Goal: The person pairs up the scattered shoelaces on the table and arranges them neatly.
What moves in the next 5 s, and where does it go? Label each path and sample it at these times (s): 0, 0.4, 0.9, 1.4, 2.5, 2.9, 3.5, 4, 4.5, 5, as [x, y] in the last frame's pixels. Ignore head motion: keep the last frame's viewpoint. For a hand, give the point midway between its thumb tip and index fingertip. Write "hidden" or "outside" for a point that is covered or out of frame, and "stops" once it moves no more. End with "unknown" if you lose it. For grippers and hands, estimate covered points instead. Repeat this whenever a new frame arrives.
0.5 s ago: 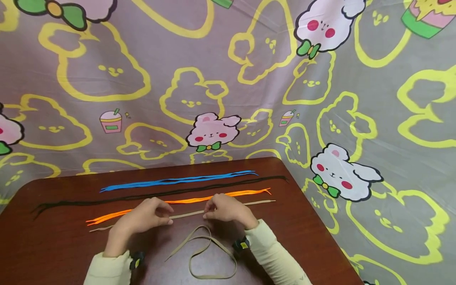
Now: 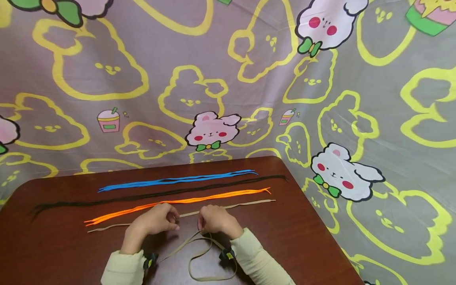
tan shoelace: [202, 253] [197, 253] [196, 247] [198, 242] [208, 211] [204, 206] [203, 197] [202, 191] [200, 189] [197, 188]
left hand: [179, 226] [185, 226] [186, 226] [179, 224] [165, 210] [157, 207] [155, 203] [148, 199] [138, 196] [130, 196]
right hand: [201, 232] [194, 227] [186, 224] [189, 222] [205, 213] [213, 208] [225, 198] [237, 193] [247, 187] [255, 184]

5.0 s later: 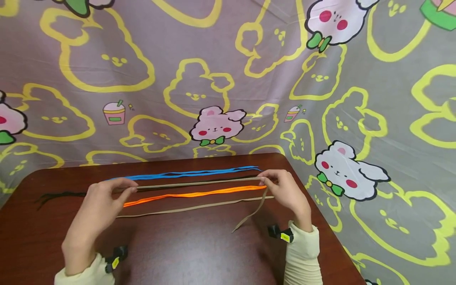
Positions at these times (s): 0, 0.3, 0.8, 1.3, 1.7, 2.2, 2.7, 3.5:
tan shoelace: [202, 183] [201, 183] [200, 180] [199, 179] [199, 180] [197, 180] [190, 188] [189, 205]
left hand: [135, 189] [131, 188] [122, 184] [116, 184] [110, 186] [98, 188] [87, 196] [83, 218]
right hand: [259, 181] [264, 180] [269, 178] [273, 176] [278, 176] [282, 177] [281, 182] [281, 195]

